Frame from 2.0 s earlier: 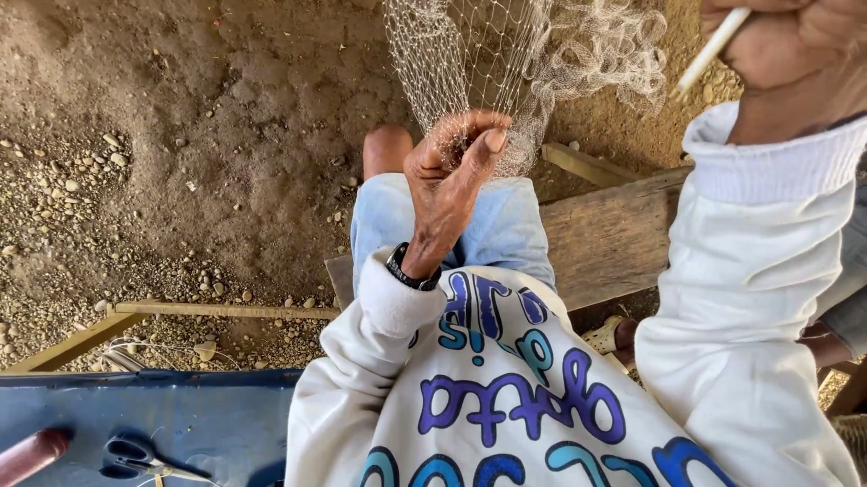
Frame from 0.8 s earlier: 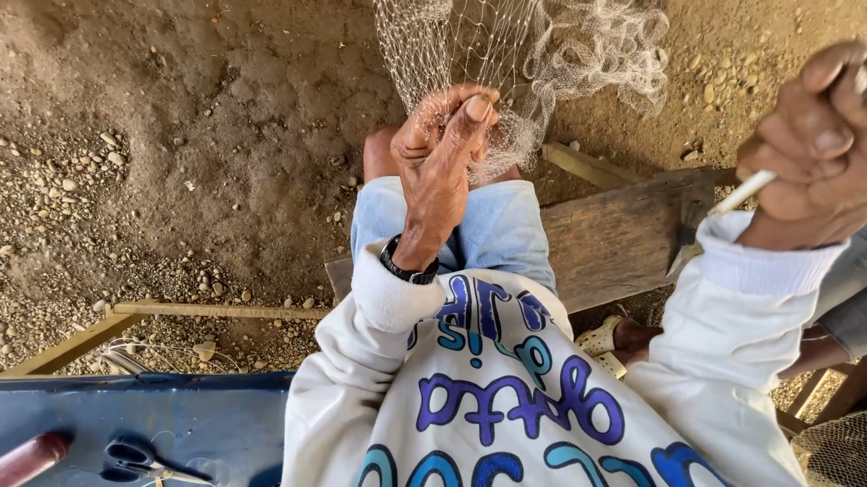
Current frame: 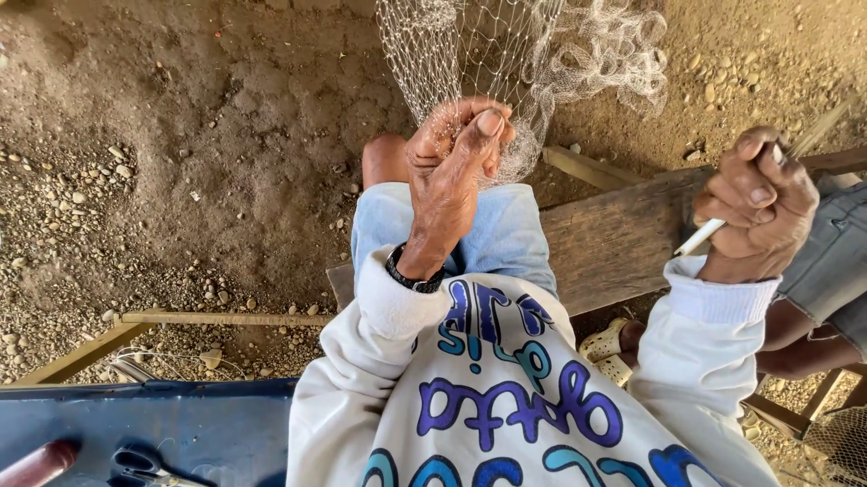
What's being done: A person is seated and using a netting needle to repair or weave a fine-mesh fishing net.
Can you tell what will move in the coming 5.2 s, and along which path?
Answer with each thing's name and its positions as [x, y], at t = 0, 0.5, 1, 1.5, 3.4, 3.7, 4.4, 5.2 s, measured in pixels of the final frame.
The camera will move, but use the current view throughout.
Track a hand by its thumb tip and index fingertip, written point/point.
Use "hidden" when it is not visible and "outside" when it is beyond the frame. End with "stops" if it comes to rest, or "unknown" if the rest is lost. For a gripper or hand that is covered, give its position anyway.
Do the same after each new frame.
white fine-mesh fishing net: [471, 70] [488, 69] [481, 60] [484, 62] [490, 81] [456, 61] stops
slim wooden netting needle: [756, 187] [737, 198] [730, 196] [725, 198] hidden [754, 171] [647, 149] [541, 126]
left hand: [491, 121]/[506, 112] [508, 121]/[520, 113] [492, 119]/[503, 100] [487, 120]/[502, 107] [520, 149]/[519, 133] [470, 110]/[482, 96] [509, 152]/[494, 127] [472, 129]/[492, 138]
right hand: [773, 162]/[753, 154] [753, 183]/[742, 162] [739, 184]/[722, 170] [729, 179]/[713, 171] unknown

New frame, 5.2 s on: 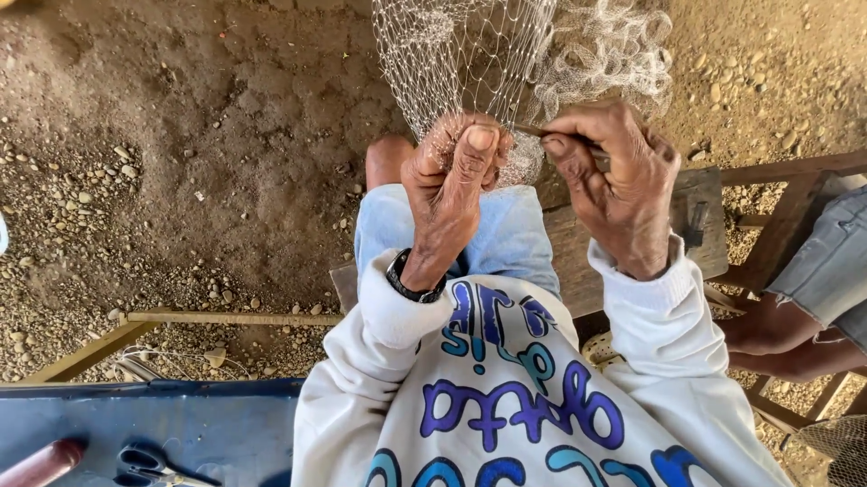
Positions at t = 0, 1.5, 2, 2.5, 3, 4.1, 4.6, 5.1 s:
white fine-mesh fishing net: [463, 74] [470, 65] [471, 65] [479, 48] [482, 65] [463, 78] [516, 93] [549, 107]
slim wooden netting needle: [549, 133] hidden hidden hidden [574, 123] [569, 164] [593, 151] [586, 184]
left hand: [481, 138]/[500, 146] [517, 127]/[510, 104] [512, 127]/[514, 104] [515, 113]/[521, 95] [508, 124]/[518, 119] [370, 133]/[384, 130] [403, 169]/[468, 113] [515, 90]/[523, 18]

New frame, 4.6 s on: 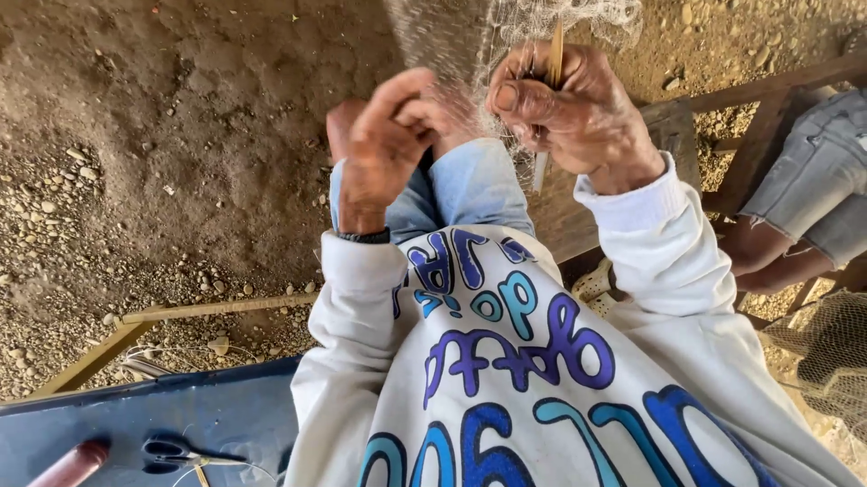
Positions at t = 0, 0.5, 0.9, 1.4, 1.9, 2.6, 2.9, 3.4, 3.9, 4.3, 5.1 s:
white fine-mesh fishing net: [467, 51] [502, 63] [489, 68] [489, 4] outside outside outside outside outside outside outside
slim wooden netting needle: [549, 106] [544, 141] [544, 165] [559, 153] hidden hidden hidden [738, 157] [705, 137] [595, 3] outside
left hand: [364, 145]/[423, 76] [467, 47]/outside [419, 63]/[502, 40] [457, 43]/[457, 36] [505, 36]/[525, 3] [581, 12]/outside [585, 34]/[595, 25] [502, 32]/[512, 16] [319, 54]/[338, 29] [312, 72]/[340, 50] [337, 74]/[358, 48]
right hand: [502, 102]/[494, 105] [484, 145]/[481, 144] [482, 170]/[488, 160] [515, 163]/[523, 160] [535, 155]/[544, 146] [598, 138]/[607, 126] [595, 153]/[601, 141] [761, 119]/[725, 117] [713, 125]/[713, 104] outside outside

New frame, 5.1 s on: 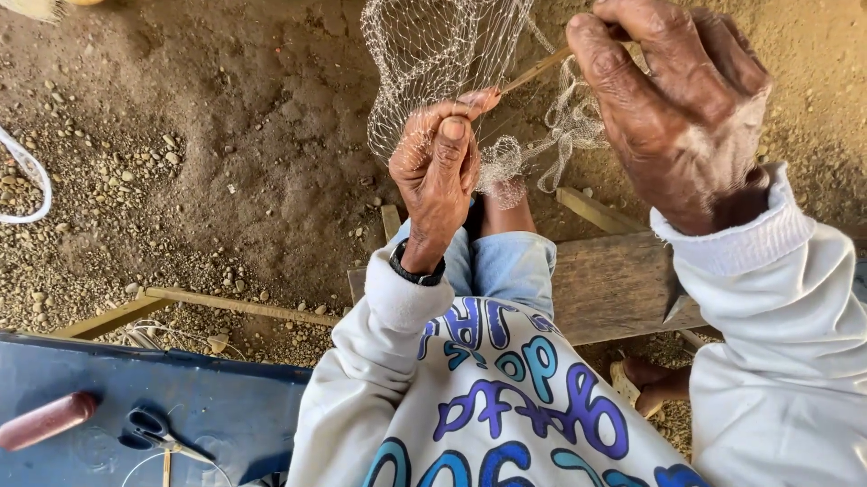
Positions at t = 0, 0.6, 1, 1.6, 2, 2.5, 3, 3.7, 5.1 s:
white fine-mesh fishing net: [444, 68] [445, 77] [463, 82] [512, 118] [526, 133] [527, 139] [500, 130] [498, 128] [507, 110]
slim wooden netting needle: [562, 57] [514, 146] [786, 176] [645, 312] [602, 328] [537, 352] [456, 382] [451, 372] [538, 249]
left hand: [455, 130]/[473, 117] [449, 129]/[467, 122] [469, 136]/[485, 127] [510, 160]/[527, 155] [524, 174]/[537, 161] [553, 200]/[549, 181] [504, 205]/[516, 205] [518, 192]/[515, 191] [513, 186]/[517, 172]
right hand: [604, 21]/[579, 27] [531, 196]/[512, 208] [846, 224]/outside [661, 323]/[642, 304] [579, 316]/[568, 293] [593, 332]/[578, 305] [473, 387]/[444, 354] [487, 382]/[449, 351] [534, 283]/[561, 288]

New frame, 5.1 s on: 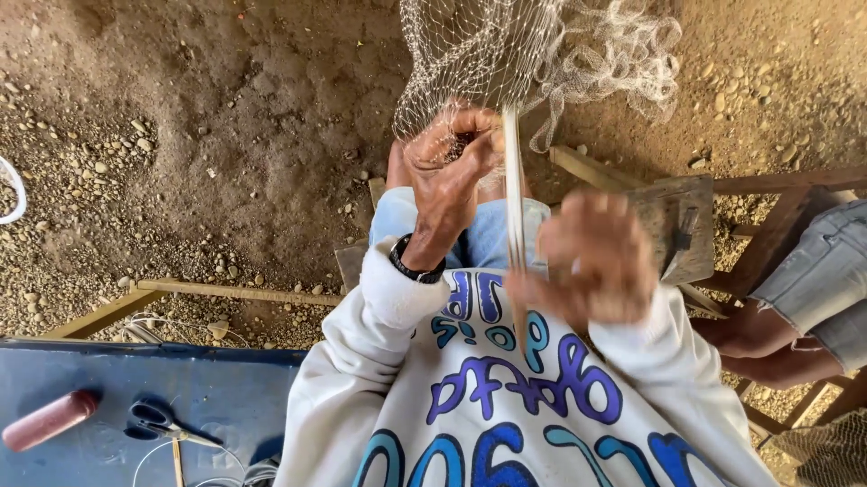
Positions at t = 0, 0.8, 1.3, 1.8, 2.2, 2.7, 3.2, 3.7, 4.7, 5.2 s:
white fine-mesh fishing net: [477, 68] [482, 92] [504, 105] [506, 104] [505, 105] [499, 103] [489, 102] [486, 103] [489, 97] [482, 97]
slim wooden netting needle: [516, 223] [521, 283] [482, 285] [492, 285] [499, 284] [560, 277] [618, 267] [635, 272] [670, 281] [475, 351]
left hand: [490, 154]/[492, 138] [497, 148]/[503, 131] [531, 165]/[530, 152] [536, 159]/[529, 148] [516, 154]/[524, 142] [510, 154]/[511, 147] [509, 156]/[509, 147] [493, 156]/[488, 152] [511, 151]/[515, 138] [513, 150]/[512, 142]
right hand: [514, 260]/[541, 264] [524, 286]/[510, 291] [490, 289]/[478, 296] [501, 287]/[489, 294] [508, 290]/[491, 296] [562, 282]/[553, 289] [606, 276]/[600, 254] [579, 275]/[572, 260] [628, 279]/[617, 258] [497, 348]/[472, 355]

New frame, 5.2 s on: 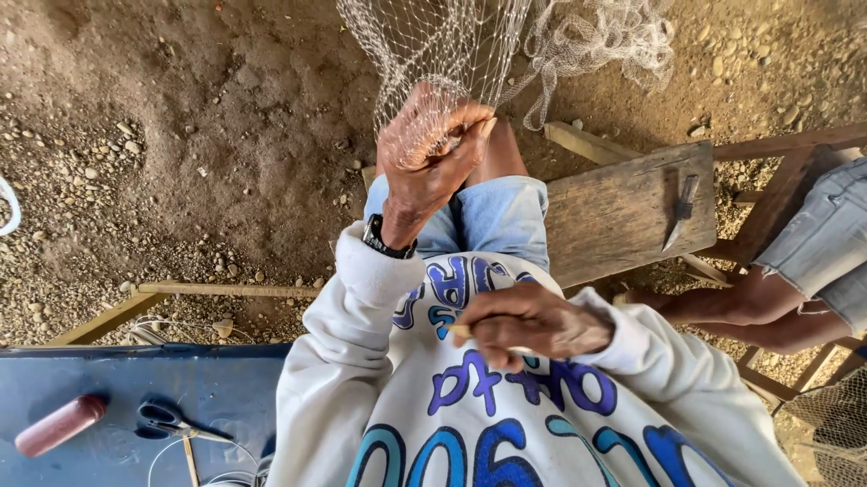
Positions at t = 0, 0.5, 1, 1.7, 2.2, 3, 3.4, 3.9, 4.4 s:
white fine-mesh fishing net: [450, 65] [444, 55] [453, 47] [470, 50] [455, 53] [448, 56] [457, 64] [461, 69] [455, 52]
slim wooden netting needle: [463, 333] [658, 66] [518, 106] [494, 82] [575, 296] [591, 176] [511, 193] [635, 55] [602, 81]
left hand: [488, 121]/[485, 111] [421, 118]/[464, 117] [480, 123]/[476, 123] [484, 137]/[483, 128] [479, 118]/[478, 107] [466, 119]/[480, 95] [474, 124]/[492, 102] [488, 143]/[497, 128] [488, 126]/[487, 104]
right hand: [485, 329]/[461, 336] [696, 10]/outside [532, 86]/[525, 77] [470, 132]/[487, 108] [599, 311]/[579, 310] [571, 172]/[570, 158] [509, 161]/[515, 163] [697, 141]/[759, 123] outside

